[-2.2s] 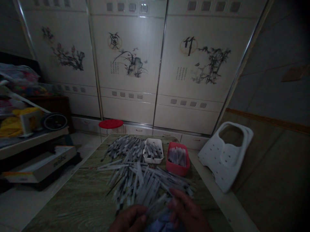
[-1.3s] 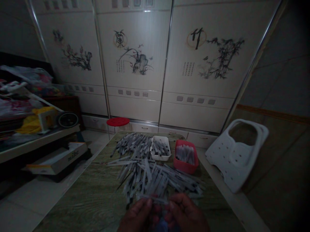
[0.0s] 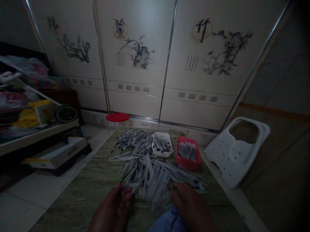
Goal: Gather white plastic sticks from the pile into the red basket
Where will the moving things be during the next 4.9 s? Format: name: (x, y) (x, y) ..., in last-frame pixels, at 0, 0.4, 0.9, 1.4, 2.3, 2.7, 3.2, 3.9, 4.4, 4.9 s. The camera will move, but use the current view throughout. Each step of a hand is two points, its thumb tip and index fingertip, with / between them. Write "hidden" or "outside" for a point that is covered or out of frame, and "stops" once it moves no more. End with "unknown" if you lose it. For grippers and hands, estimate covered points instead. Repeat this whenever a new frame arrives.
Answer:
translucent white pen barrel: (124, 186) (115, 186) (113, 187) (113, 187) (138, 208) (149, 210) (146, 212) (151, 213) (145, 198) (146, 198)
left hand: (122, 190)/(124, 188) (113, 190)/(113, 188) (111, 190)/(112, 189) (113, 190)/(114, 189) (141, 193)/(140, 199) (157, 203)/(155, 203) (152, 197)/(150, 202) (156, 200)/(153, 208) (144, 191)/(143, 191) (143, 192)/(143, 192)
right hand: (175, 192)/(172, 187) (173, 194)/(169, 187) (171, 196)/(168, 194) (174, 187)/(173, 189) (169, 188)/(167, 187) (162, 207)/(162, 202) (172, 200)/(171, 200) (159, 205)/(154, 205) (165, 202)/(162, 202) (163, 209)/(160, 207)

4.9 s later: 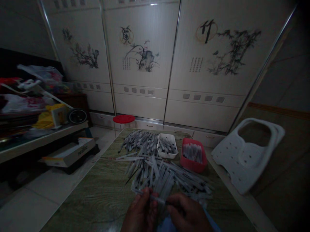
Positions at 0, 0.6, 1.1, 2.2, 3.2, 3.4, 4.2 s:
left hand: (149, 192)/(149, 191) (151, 192)/(150, 192) (153, 193)/(150, 193) (155, 193)/(152, 192) stops
right hand: (169, 209)/(165, 207) (170, 208)/(165, 208) (169, 205)/(165, 206) (174, 195)/(172, 211) (174, 196)/(172, 217) (172, 201)/(172, 209) (175, 204)/(171, 209)

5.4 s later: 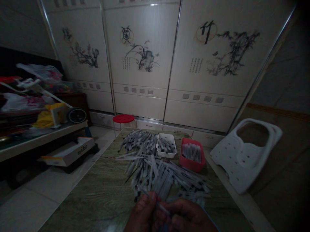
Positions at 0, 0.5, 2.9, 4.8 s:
left hand: (157, 193)/(158, 201) (156, 192)/(155, 195) (156, 194)/(157, 197) (159, 194)/(160, 200)
right hand: (174, 218)/(165, 212) (171, 205)/(166, 208) (168, 203)/(166, 211) (174, 204)/(170, 214)

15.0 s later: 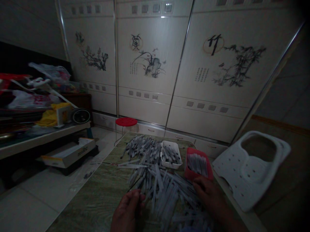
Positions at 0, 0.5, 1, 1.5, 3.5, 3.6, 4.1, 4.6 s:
thin black pen refill: (142, 186) (141, 185) (142, 184) (142, 185) (207, 224) (208, 224) (212, 225) (214, 226)
left hand: (140, 191)/(139, 193) (138, 191)/(138, 193) (139, 191)/(138, 193) (140, 191)/(139, 193) (152, 206)/(153, 201) (160, 211)/(161, 211) (164, 217)/(165, 219) (160, 212)/(159, 210)
right hand: (195, 184)/(193, 187) (197, 195)/(196, 195) (195, 198)/(195, 199) (196, 199)/(196, 202) (204, 211)/(203, 224) (205, 211)/(204, 223) (208, 210)/(207, 223) (210, 211)/(210, 225)

